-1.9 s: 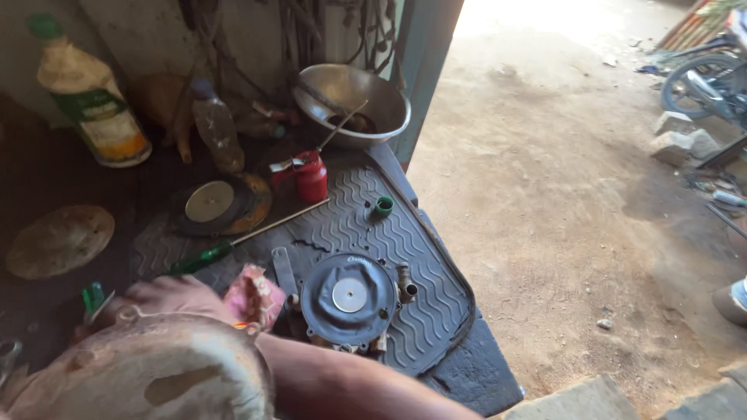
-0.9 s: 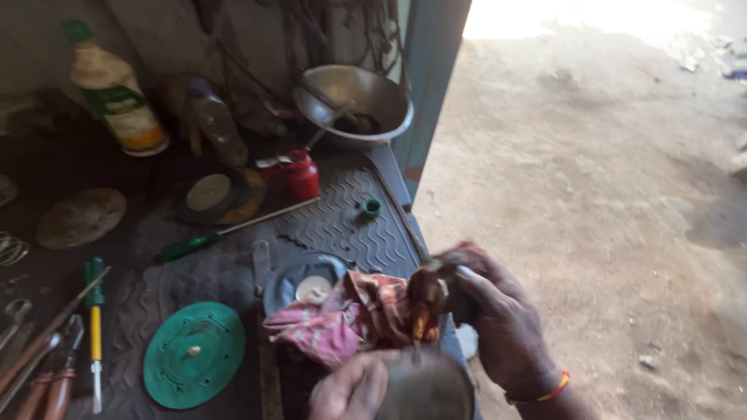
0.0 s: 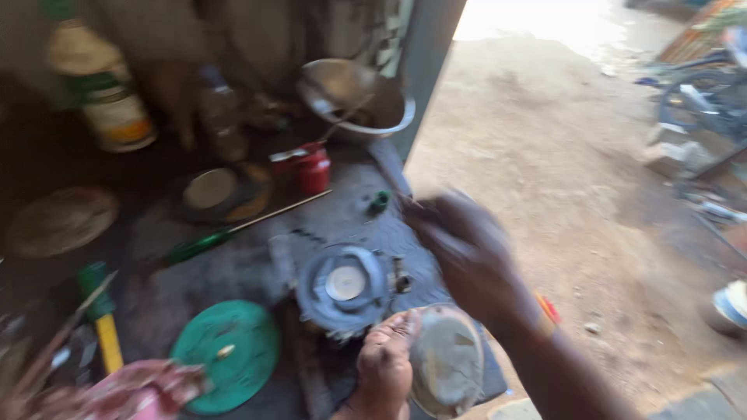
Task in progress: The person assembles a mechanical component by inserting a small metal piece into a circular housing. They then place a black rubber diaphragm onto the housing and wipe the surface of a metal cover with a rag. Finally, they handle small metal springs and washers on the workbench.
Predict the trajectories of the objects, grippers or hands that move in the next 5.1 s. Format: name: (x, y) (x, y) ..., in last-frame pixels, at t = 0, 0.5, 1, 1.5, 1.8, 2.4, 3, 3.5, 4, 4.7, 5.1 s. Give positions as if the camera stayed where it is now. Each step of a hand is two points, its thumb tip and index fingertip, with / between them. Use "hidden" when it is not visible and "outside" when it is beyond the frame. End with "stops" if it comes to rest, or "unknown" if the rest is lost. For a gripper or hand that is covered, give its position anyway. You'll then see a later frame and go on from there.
round metal cover: (441, 362) (459, 340) (460, 342) (456, 351) (457, 357) (452, 339) (452, 349) (445, 342) (467, 342) (472, 353) (480, 355)
small dark piece of sandpaper: (410, 209) (484, 305) (488, 316) (466, 309) (478, 314) (489, 352) (506, 364) (488, 327) (505, 356) (494, 336) (482, 311)
left hand: (411, 319)/(425, 318) (442, 304)/(457, 303) (436, 308)/(450, 304) (438, 316)/(451, 310) (437, 319)/(450, 314) (424, 309)/(435, 307) (427, 307)/(437, 310) (427, 309)/(438, 308) (464, 309)/(443, 289) (500, 401)/(446, 307) (501, 409)/(453, 310)
right hand: (412, 232)/(403, 212) (489, 318)/(488, 299) (494, 318)/(484, 302) (484, 316)/(474, 305) (488, 318)/(479, 307) (494, 349)/(492, 336) (512, 356)/(504, 338) (500, 340)/(490, 324) (508, 362)/(499, 337) (499, 335)/(491, 324) (495, 319)/(485, 311)

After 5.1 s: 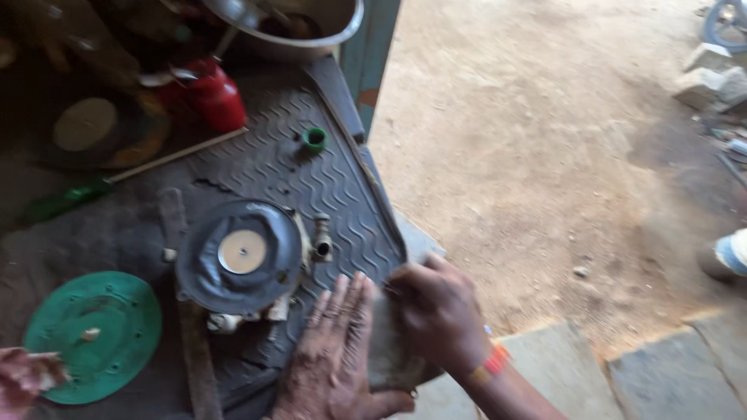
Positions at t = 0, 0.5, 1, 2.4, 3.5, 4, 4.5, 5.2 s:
round metal cover: (388, 341) (384, 342) (407, 345) (371, 358) (358, 369) (378, 347) (392, 340) (382, 336)
small dark piece of sandpaper: (393, 288) (411, 320) (451, 322) hidden hidden (381, 296) (398, 296) (420, 297)
left hand: (407, 403)/(359, 286) (398, 401)/(357, 278) (377, 406)/(408, 291) (401, 415)/(341, 277) (394, 404)/(337, 269) (393, 402)/(353, 283) (402, 406)/(362, 288) (397, 408)/(355, 287)
right hand: (408, 298)/(397, 288) (410, 311)/(398, 295) (448, 325)/(446, 314) (377, 314)/(370, 305) (358, 330)/(348, 317) (397, 296)/(387, 290) (406, 299)/(399, 290) (425, 305)/(419, 293)

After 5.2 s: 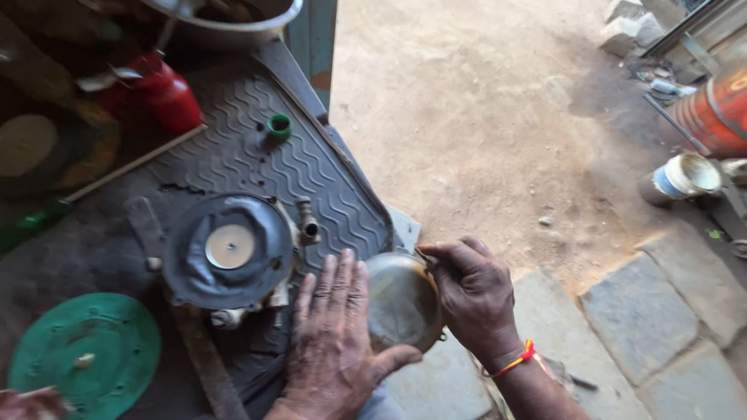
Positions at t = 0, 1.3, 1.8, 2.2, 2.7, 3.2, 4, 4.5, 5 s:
round metal cover: (394, 302) (389, 306) (390, 299) (395, 302) (405, 292) (410, 310) (398, 293) (403, 287) (398, 302)
small dark piece of sandpaper: (425, 259) (417, 274) (420, 278) (432, 286) (445, 296) (457, 305) (422, 291) (425, 299) (429, 309)
left hand: (420, 364)/(361, 260) (400, 371)/(371, 266) (395, 364)/(371, 269) (386, 354)/(372, 266) (404, 362)/(380, 272) (394, 380)/(377, 293) (405, 356)/(375, 255) (404, 355)/(386, 247) (401, 353)/(379, 246)
right hand: (431, 266)/(423, 256) (378, 354)/(425, 286) (368, 356)/(437, 276) (365, 380)/(390, 300) (375, 362)/(411, 282) (442, 312)/(452, 286) (442, 310)/(446, 277) (375, 359)/(436, 281) (386, 366)/(444, 282)

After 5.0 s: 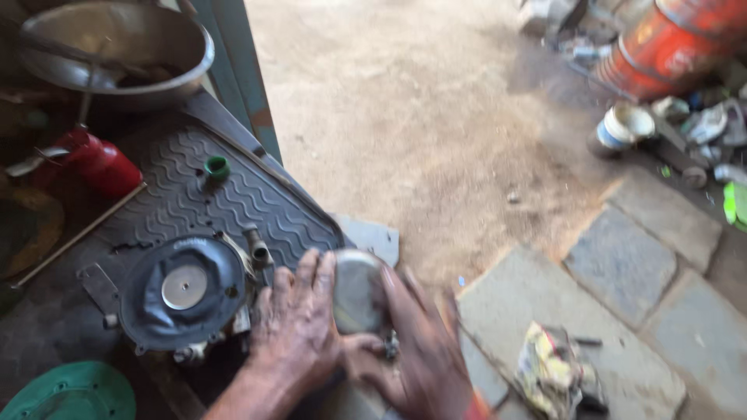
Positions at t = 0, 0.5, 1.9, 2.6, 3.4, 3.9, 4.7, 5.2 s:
round metal cover: (356, 294) (356, 278) (352, 296) (361, 295) (357, 300) (342, 294) (340, 289) (335, 280)
small dark piece of sandpaper: (381, 292) (383, 270) (374, 303) (371, 310) (368, 318) (354, 323) (370, 306) (365, 298)
left hand: (369, 341)/(327, 246) (389, 332)/(325, 248) (382, 348)/(329, 253) (357, 325)/(335, 262) (374, 358)/(327, 262) (358, 341)/(303, 262) (350, 355)/(298, 254) (339, 341)/(294, 263)
right hand: (349, 354)/(392, 264) (351, 371)/(401, 278) (335, 374)/(390, 297) (326, 354)/(395, 290) (312, 398)/(384, 319) (363, 378)/(364, 335) (356, 343)/(373, 296) (303, 385)/(375, 297)

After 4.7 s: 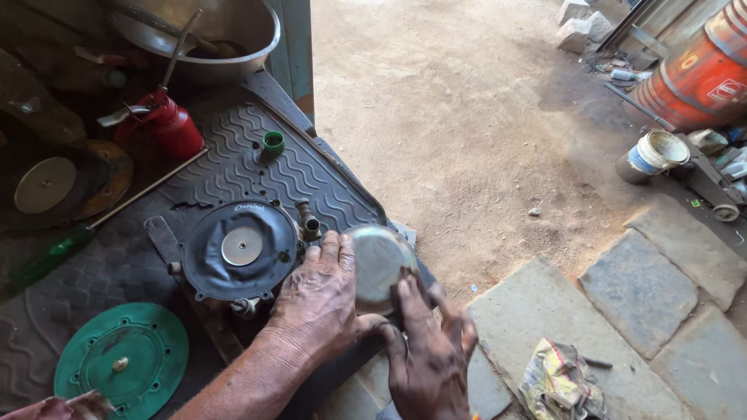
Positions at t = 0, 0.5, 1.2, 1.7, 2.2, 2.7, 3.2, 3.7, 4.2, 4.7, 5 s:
round metal cover: (377, 267) (373, 258) (369, 265) (365, 256) (372, 247) (366, 248) (346, 252) (371, 253) (381, 261) (363, 255) (357, 242)
small dark piece of sandpaper: (404, 286) (404, 276) (388, 301) (398, 265) (397, 271) (391, 270) (386, 269) (380, 268) (401, 266) (381, 235) (359, 222)
left hand: (381, 329)/(341, 231) (372, 316)/(336, 238) (370, 320)/(330, 239) (352, 298)/(324, 247) (354, 300)/(327, 247) (337, 295)/(324, 249) (350, 311)/(325, 259) (370, 310)/(323, 232) (393, 324)/(356, 227) (387, 299)/(335, 227) (370, 288)/(320, 221)
right hand: (388, 319)/(408, 277) (339, 348)/(412, 277) (327, 353)/(404, 283) (330, 338)/(401, 277) (336, 344)/(403, 273) (335, 334)/(361, 260) (346, 309)/(358, 244) (382, 331)/(374, 273) (432, 271)/(424, 261) (382, 271)/(381, 224) (360, 283)/(358, 232)

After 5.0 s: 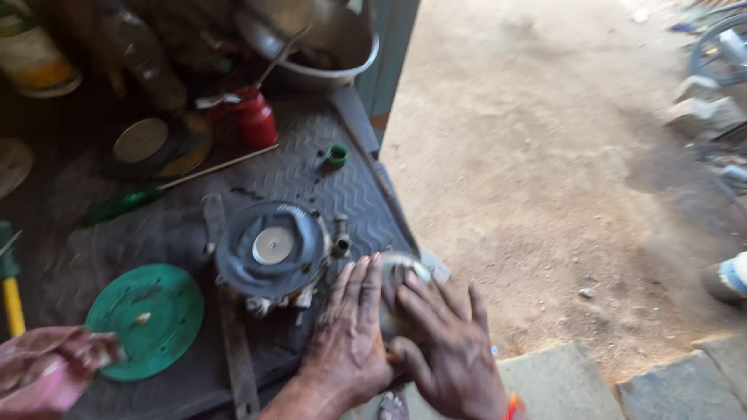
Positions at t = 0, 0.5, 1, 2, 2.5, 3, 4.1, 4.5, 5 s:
round metal cover: (394, 294) (403, 315) (407, 319) (387, 331) (389, 340) (392, 356) (400, 361) (395, 347) (395, 344)
small dark piece of sandpaper: (403, 275) (407, 281) (418, 283) (418, 309) (387, 290) (396, 312) (396, 301) (493, 339) (450, 312)
left hand: (394, 344)/(366, 263) (399, 366)/(378, 267) (394, 369)/(393, 266) (404, 391)/(376, 301) (391, 394)/(374, 315) (384, 409)/(385, 326) (391, 412)/(397, 332) (391, 404)/(391, 317) (397, 391)/(372, 294)
right hand: (386, 338)/(398, 285) (427, 339)/(425, 277) (427, 345)/(432, 272) (431, 349)/(426, 317) (397, 354)/(402, 282) (401, 372)/(405, 284) (405, 378)/(415, 298) (494, 348)/(497, 322) (453, 313)/(447, 303)

